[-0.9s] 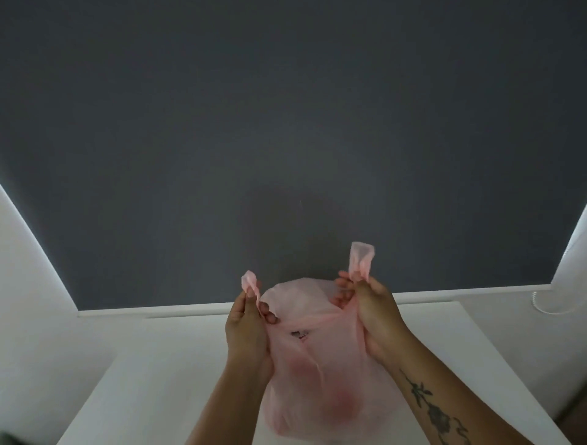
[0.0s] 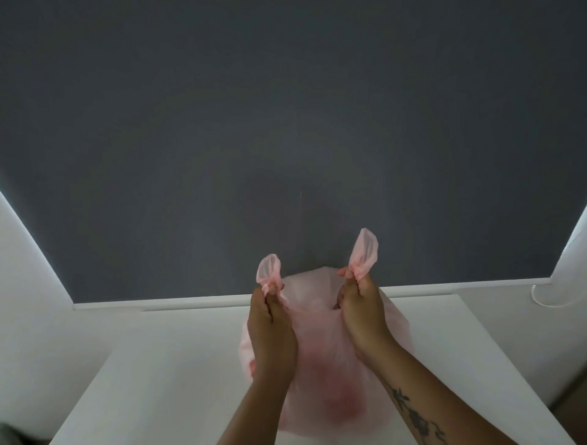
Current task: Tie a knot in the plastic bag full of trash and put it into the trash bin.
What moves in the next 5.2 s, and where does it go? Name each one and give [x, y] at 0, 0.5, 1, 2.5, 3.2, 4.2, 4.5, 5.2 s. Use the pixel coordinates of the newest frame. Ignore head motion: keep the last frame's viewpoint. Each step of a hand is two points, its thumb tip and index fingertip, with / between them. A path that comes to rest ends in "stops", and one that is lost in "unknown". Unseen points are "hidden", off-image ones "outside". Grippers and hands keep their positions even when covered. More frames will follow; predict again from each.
left hand: [264, 287]/[282, 288] [266, 283]/[276, 287] [286, 275]/[299, 263] [319, 282]/[326, 287] [286, 269]/[298, 291] [305, 270]/[303, 281] [309, 271]/[302, 282] [305, 264]/[319, 276]
right hand: [351, 272]/[336, 270] [352, 270]/[332, 275] [342, 263]/[329, 266] [311, 288]/[306, 286] [340, 261]/[334, 272] [316, 304]/[306, 297] [321, 306]/[313, 308] [315, 284]/[309, 282]

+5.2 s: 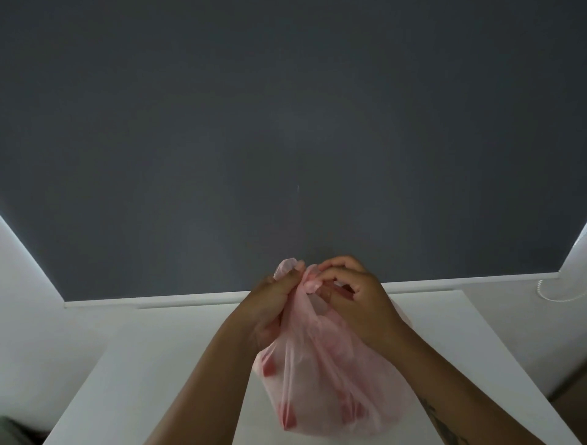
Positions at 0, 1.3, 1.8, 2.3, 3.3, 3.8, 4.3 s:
pink plastic trash bag: [330, 360] [325, 353] [332, 356] [328, 335] outside outside outside
left hand: [303, 264]/[318, 276] [247, 294]/[259, 304] unknown
right hand: [313, 285]/[307, 283] [366, 289]/[355, 280] [393, 322]/[400, 307] [403, 295]/[409, 283] outside unknown

